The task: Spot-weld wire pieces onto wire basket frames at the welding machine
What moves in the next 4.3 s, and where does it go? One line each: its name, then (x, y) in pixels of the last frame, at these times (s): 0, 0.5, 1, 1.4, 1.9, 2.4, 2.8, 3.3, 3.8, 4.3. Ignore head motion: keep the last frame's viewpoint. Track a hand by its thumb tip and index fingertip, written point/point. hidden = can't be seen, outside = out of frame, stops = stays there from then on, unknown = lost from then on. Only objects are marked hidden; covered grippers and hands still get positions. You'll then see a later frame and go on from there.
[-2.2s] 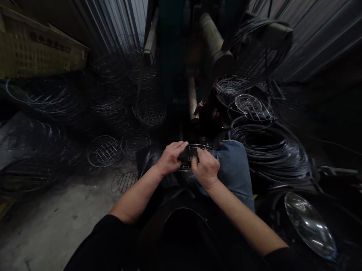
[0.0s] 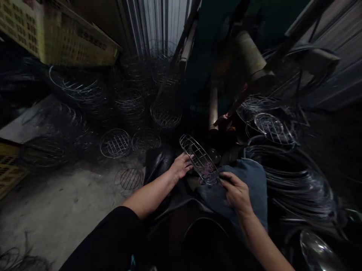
round wire basket frame: (199, 159) (197, 156) (208, 137) (216, 129) (216, 127) (219, 131) (218, 130) (216, 129) (218, 126) (219, 127)
left hand: (193, 156)/(190, 155) (196, 157)/(189, 149) (207, 139)/(199, 133) (214, 130)/(206, 127) (213, 127)/(206, 125) (213, 130)/(208, 129) (211, 127)/(207, 129) (207, 125)/(204, 131) (213, 120)/(205, 112) (223, 120)/(224, 120)
right hand: (220, 180)/(219, 176) (215, 181)/(215, 176) (227, 152)/(225, 148) (235, 138)/(235, 136) (237, 134)/(239, 131) (238, 133)/(240, 130) (235, 125)/(236, 124) (233, 128)/(233, 127) (232, 127)/(233, 126) (232, 129)/(231, 129)

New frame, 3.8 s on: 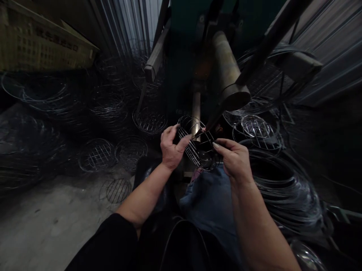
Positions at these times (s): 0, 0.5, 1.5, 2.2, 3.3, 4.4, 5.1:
round wire basket frame: (197, 142) (199, 143) (199, 147) (201, 150) (203, 147) (200, 146) (200, 147)
left hand: (191, 136)/(182, 126) (202, 136)/(203, 136) (195, 150)/(192, 141) (197, 164)/(196, 147) (203, 160)/(194, 138) (198, 152)/(189, 134) unknown
right hand: (212, 144)/(214, 141) (213, 146)/(212, 144) (214, 153)/(216, 151) (219, 167)/(220, 161) (214, 139)/(216, 138) (218, 148)/(218, 144) (218, 149)/(219, 145)

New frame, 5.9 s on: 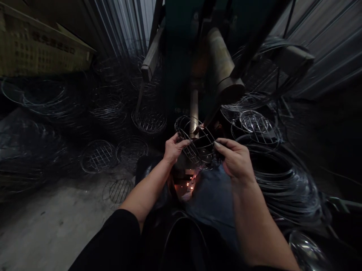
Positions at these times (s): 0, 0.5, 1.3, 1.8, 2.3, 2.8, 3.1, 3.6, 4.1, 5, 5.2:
left hand: (191, 141)/(188, 135) (194, 144)/(190, 140) (191, 139)/(188, 137) (192, 141)/(189, 142) (188, 135)/(187, 141) (189, 144)/(190, 135) (193, 152)/(193, 136) (191, 147)/(191, 135) (186, 143)/(185, 132) (198, 135)/(198, 134) (199, 132)/(198, 132)
right hand: (215, 145)/(217, 142) (218, 148)/(220, 143) (217, 152)/(219, 148) (216, 155)/(217, 152) (207, 132)/(208, 133) (217, 161)/(219, 156) (217, 157)/(219, 154) (216, 155)/(217, 151) (211, 143)/(212, 141) (210, 143)/(211, 142) (209, 140)/(210, 140)

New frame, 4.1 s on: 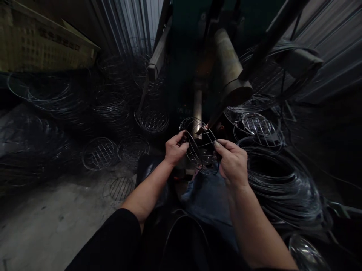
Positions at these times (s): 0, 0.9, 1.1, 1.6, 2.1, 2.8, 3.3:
left hand: (188, 142)/(187, 131) (201, 134)/(201, 134) (202, 132)/(201, 131) (197, 131)/(196, 130) (196, 149)/(194, 137) (195, 145)/(192, 135) (194, 141)/(191, 134)
right hand: (214, 142)/(215, 140) (213, 143)/(214, 142) (213, 140)/(213, 140) (213, 141)/(213, 140) (216, 151)/(216, 151) (219, 156)/(221, 152) (216, 140)/(218, 137)

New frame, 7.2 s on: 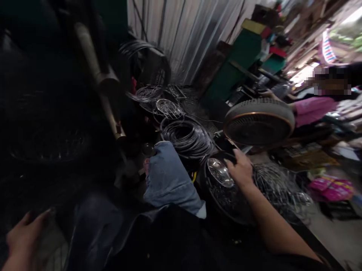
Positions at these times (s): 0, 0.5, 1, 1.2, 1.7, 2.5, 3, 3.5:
round wire basket frame: hidden (274, 185) (305, 167) (204, 153) (137, 176) (133, 177) (141, 187) (137, 196)
right hand: (226, 160)/(231, 152) (271, 176)/(294, 181) (251, 168)/(293, 160) (191, 169)/(213, 151) (129, 201)/(129, 175) (150, 179)/(148, 178) (152, 173)/(153, 163) (149, 180)/(148, 175)

